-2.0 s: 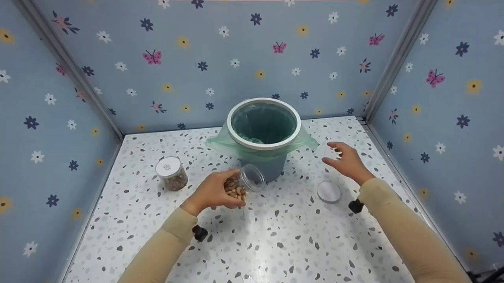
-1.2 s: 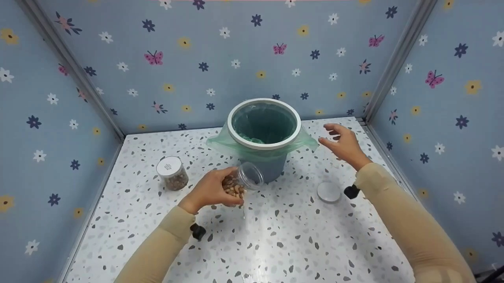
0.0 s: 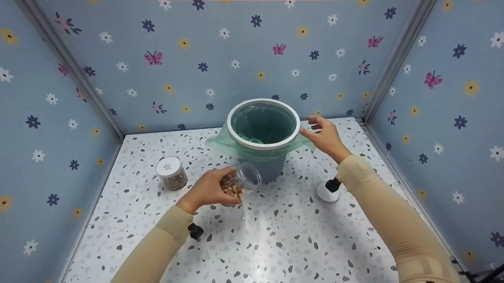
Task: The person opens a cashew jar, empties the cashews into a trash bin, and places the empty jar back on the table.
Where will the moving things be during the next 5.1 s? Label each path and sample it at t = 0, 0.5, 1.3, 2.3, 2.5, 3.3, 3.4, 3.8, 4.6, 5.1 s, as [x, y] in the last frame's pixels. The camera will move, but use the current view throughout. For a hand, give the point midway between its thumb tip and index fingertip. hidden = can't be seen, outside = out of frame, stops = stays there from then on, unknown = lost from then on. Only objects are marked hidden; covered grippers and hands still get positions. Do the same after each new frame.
clear plastic cashew jar without lid: [240, 179] [240, 179] [237, 174] [236, 164] [238, 158] [235, 136] [236, 134] [235, 129] [235, 117] [236, 114]
left hand: [235, 181] [235, 180] [232, 175] [231, 163] [232, 159] [231, 139] [231, 137] [230, 132] [227, 117] [227, 112]
right hand: [298, 121] [294, 115] [289, 114] stops

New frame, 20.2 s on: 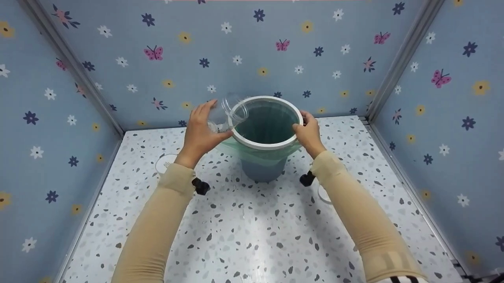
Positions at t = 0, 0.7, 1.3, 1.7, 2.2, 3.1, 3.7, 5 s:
clear plastic cashew jar without lid: [228, 114] [216, 119] [213, 129] [212, 135] [212, 142] [218, 152] [216, 159] [206, 170]
left hand: [220, 112] [210, 119] [207, 129] [207, 134] [207, 142] [212, 152] [211, 160] [203, 170]

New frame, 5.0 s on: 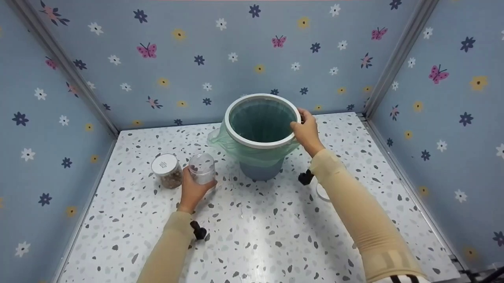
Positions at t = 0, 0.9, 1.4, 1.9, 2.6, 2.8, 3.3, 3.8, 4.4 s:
left hand: [199, 169] [196, 172] [196, 173] [192, 177] [185, 183] [182, 184] [176, 184] [171, 180] [162, 177]

